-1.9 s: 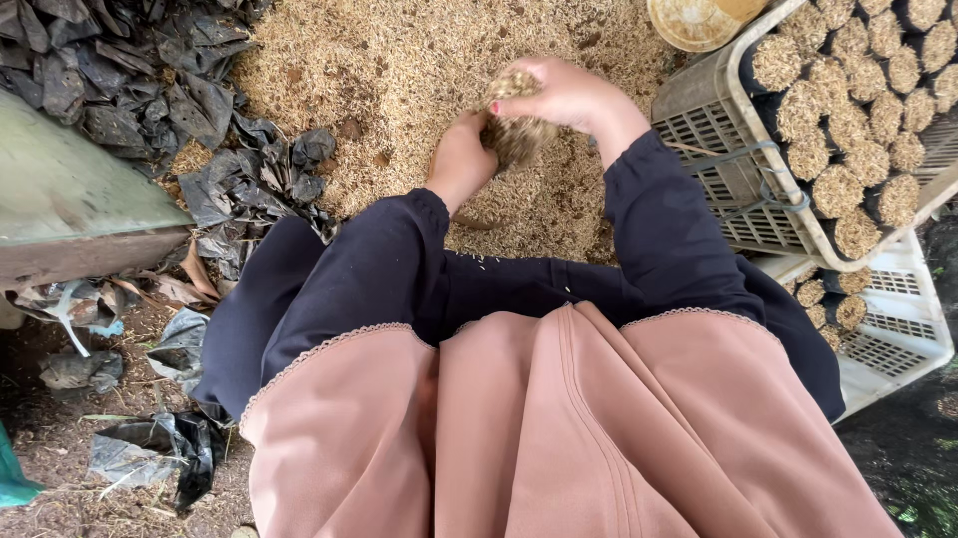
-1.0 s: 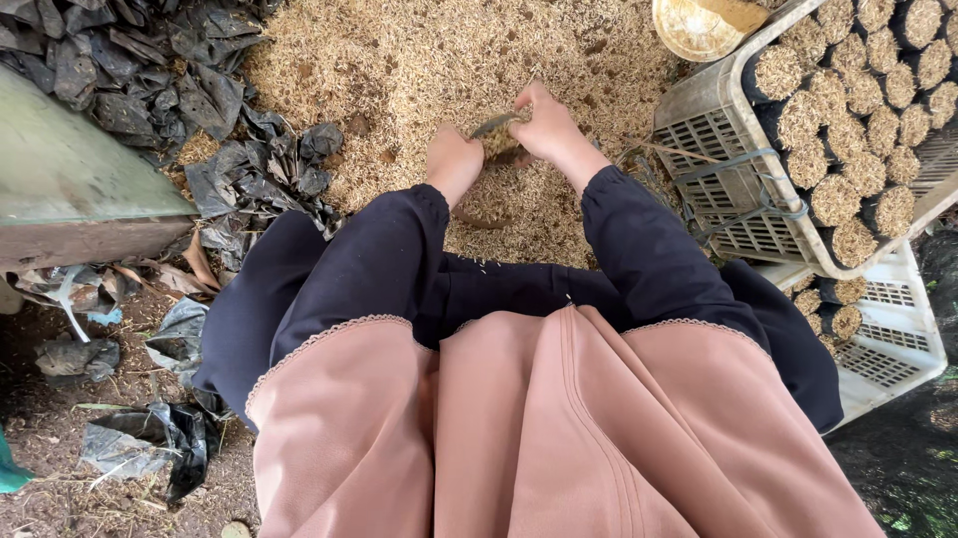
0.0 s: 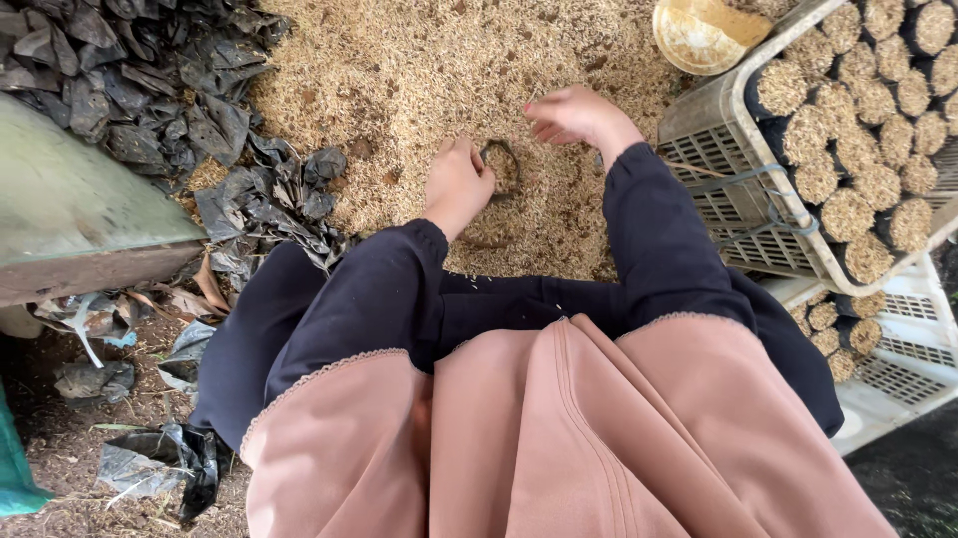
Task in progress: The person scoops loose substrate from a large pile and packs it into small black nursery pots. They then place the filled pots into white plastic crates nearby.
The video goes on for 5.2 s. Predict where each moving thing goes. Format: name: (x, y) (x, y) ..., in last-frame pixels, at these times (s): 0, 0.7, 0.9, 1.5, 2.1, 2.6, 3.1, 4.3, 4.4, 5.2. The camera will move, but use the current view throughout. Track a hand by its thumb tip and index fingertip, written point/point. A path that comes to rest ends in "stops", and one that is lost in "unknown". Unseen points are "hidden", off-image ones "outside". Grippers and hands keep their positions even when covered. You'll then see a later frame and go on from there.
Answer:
black plastic nursery pot: (498, 169) (500, 162) (506, 163) (499, 159) (501, 166) (493, 180) (509, 179) (519, 154) (516, 162) (514, 160)
left hand: (482, 173)/(473, 170) (481, 154)/(478, 157) (481, 150)/(479, 145) (481, 157)/(483, 148) (488, 173)/(479, 159) (495, 172)/(474, 151) (505, 169)/(497, 152) (503, 142)/(487, 147) (500, 152)/(484, 144) (498, 147)/(481, 134)
right hand: (526, 109)/(531, 110) (515, 106)/(526, 70) (494, 141)/(487, 121) (501, 164)/(494, 135) (510, 170)/(515, 144) (552, 124)/(552, 128) (515, 149)/(523, 147) (521, 148)/(531, 135) (519, 143)/(534, 142) (518, 144)/(516, 133)

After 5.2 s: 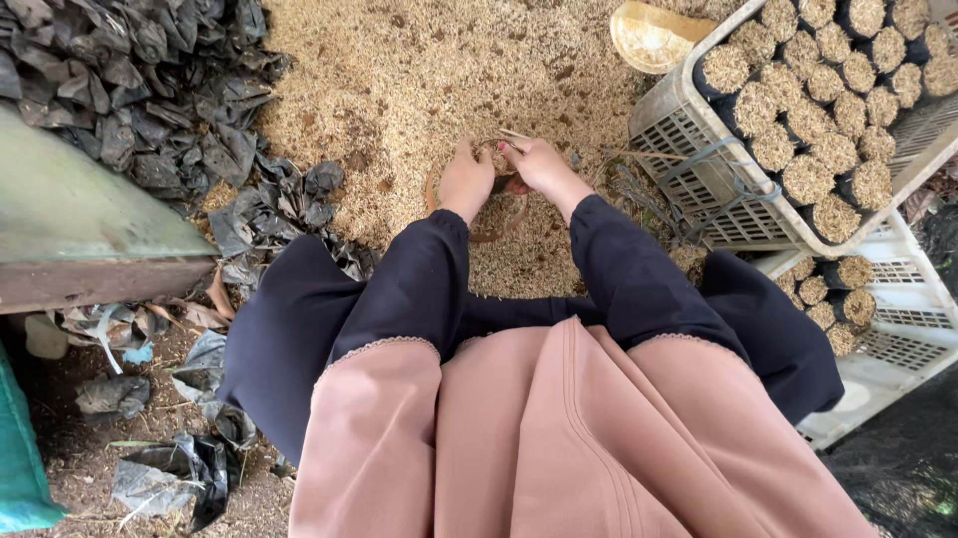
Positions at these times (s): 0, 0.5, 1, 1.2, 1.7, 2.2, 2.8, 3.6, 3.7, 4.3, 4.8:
right hand: (503, 149)/(501, 139) (503, 151)/(500, 150) (502, 148)/(507, 148) (492, 154)/(505, 137) (494, 150)/(495, 148) (491, 156)/(492, 150) (495, 142)/(500, 124) (503, 127)/(498, 111) (494, 132)/(488, 110) (495, 143)/(495, 135) (502, 141)/(499, 148)

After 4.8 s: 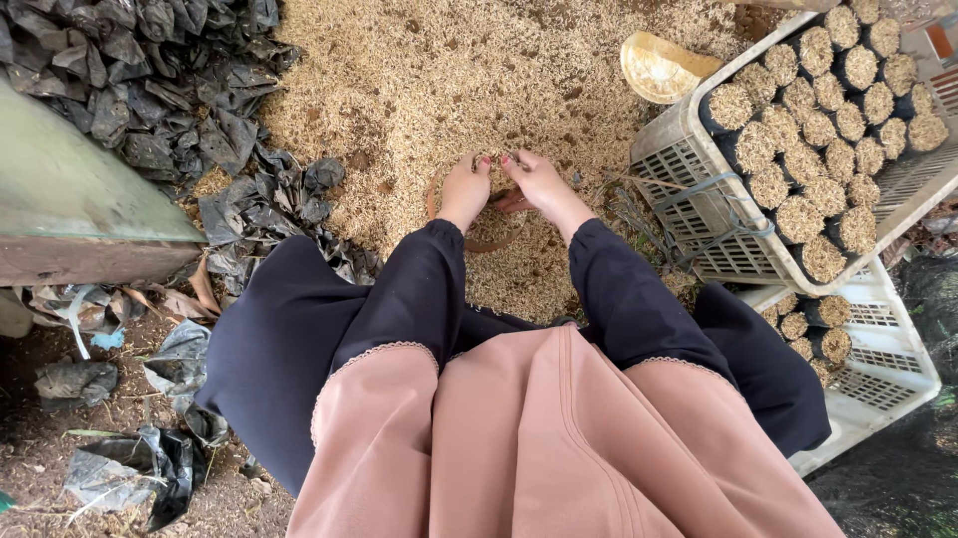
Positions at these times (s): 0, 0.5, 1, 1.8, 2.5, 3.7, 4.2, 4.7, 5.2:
left hand: (486, 155)/(477, 147) (490, 159)/(478, 147) (482, 167)/(483, 160) (488, 174)/(476, 154) (491, 173)/(469, 150) (486, 162)/(481, 156) (461, 155)/(466, 167) (482, 165)/(476, 155) (456, 152)/(454, 161)
right hand: (507, 157)/(503, 162) (505, 154)/(508, 150) (494, 163)/(508, 154) (499, 160)/(505, 170) (503, 160)/(519, 156) (531, 191)/(528, 183) (509, 146)/(502, 141) (492, 163)/(501, 143) (569, 150)/(573, 145)

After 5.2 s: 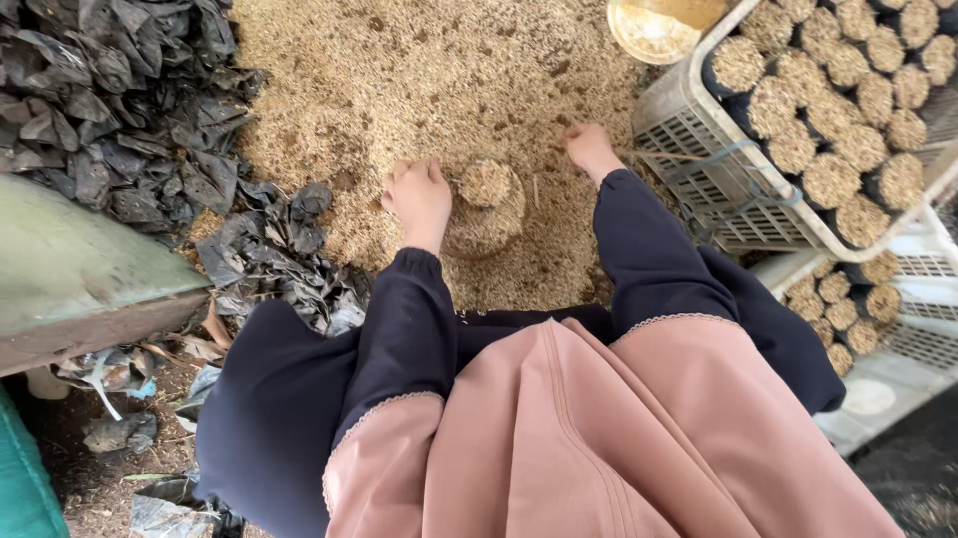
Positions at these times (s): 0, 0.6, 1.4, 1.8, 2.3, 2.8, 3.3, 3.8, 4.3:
left hand: (436, 163)/(437, 170) (440, 171)/(446, 175) (464, 168)/(454, 156) (467, 157)/(461, 149) (473, 150)/(448, 143) (470, 152)/(457, 152) (462, 164)/(467, 167) (462, 171)/(444, 169) (470, 165)/(457, 162)
right hand: (560, 134)/(565, 127) (527, 141)/(524, 137) (479, 159)/(487, 152) (477, 156)/(490, 145) (489, 146)/(490, 144) (476, 153)/(485, 147) (477, 171)/(484, 154) (484, 167)/(491, 152) (487, 156)/(491, 155)

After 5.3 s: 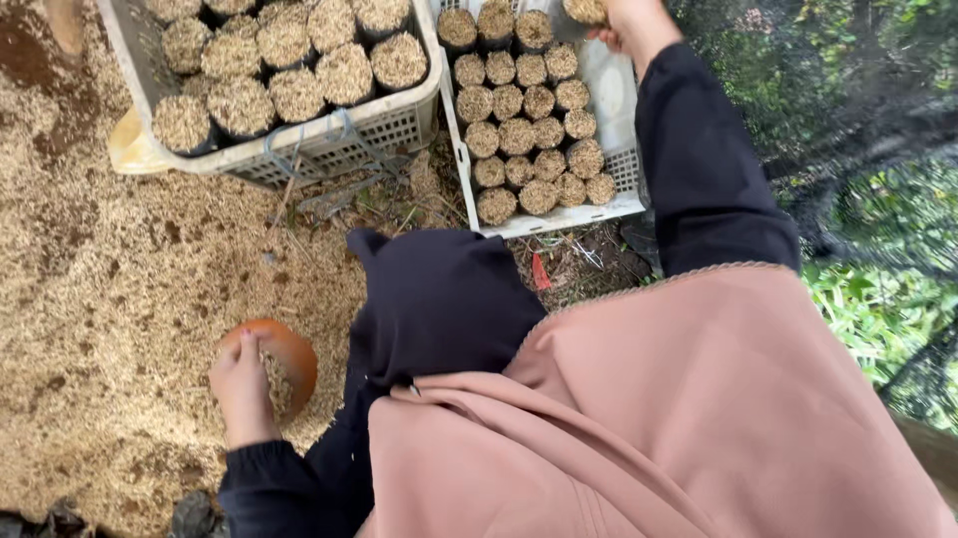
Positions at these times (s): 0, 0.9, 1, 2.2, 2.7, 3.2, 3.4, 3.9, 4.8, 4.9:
black plastic nursery pot: (195, 511) (195, 511) (195, 511) (195, 511) (195, 511) (202, 480) (130, 456) (128, 395) (129, 402) (119, 401)
crumpled black plastic pot: hidden hidden hidden hidden hidden hidden (141, 519) outside stops
left hand: (249, 331)/(260, 331) (278, 352)/(284, 345) (277, 352)/(282, 345) (219, 348)/(222, 342) (231, 390)/(223, 386) outside (126, 519)/(108, 528) (88, 472)/(76, 463) (145, 418)/(158, 412) (147, 428)/(152, 422)

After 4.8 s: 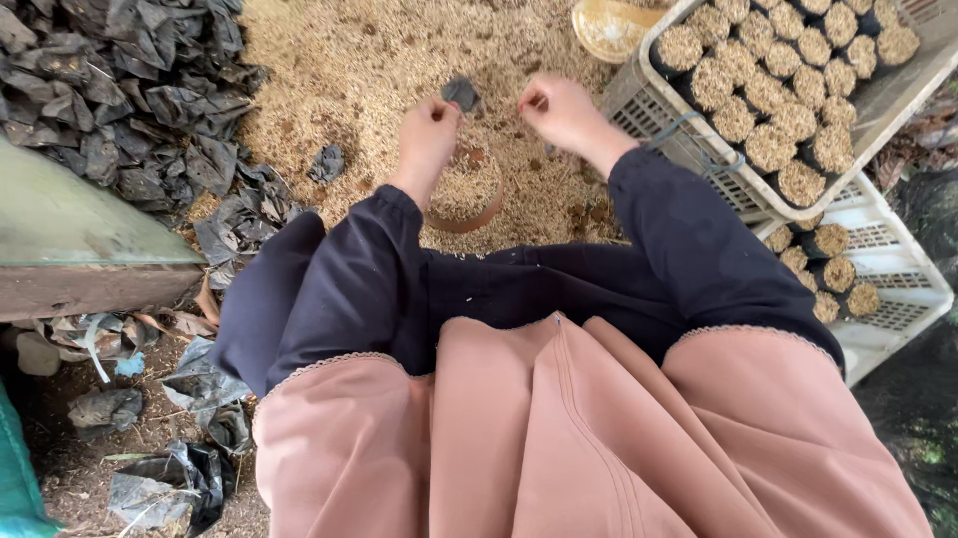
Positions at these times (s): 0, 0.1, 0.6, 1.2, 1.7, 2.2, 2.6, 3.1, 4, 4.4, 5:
black plastic nursery pot: (461, 94) (465, 87) (494, 78) (436, 111) (464, 144) (460, 183) (445, 172) (459, 163) (458, 159) (455, 170) (455, 168)
left hand: (455, 113)/(459, 119) (448, 118)/(451, 119) (461, 153)/(450, 145) (453, 114)/(424, 94) (449, 145)/(450, 118) (454, 202)/(452, 187) (444, 199)/(449, 181) (463, 179)/(460, 170) (471, 172)/(466, 149) (454, 197)/(456, 161) (450, 183)/(452, 158)
right hand: (527, 113)/(527, 111) (541, 118)/(540, 117) (496, 89)/(492, 78) (464, 128)/(458, 118) (473, 143)/(465, 141) (488, 94)/(482, 99) (447, 143)/(452, 116) (452, 111)/(459, 95) (470, 157)/(472, 156) (453, 123)/(445, 115) (457, 118)/(461, 103)

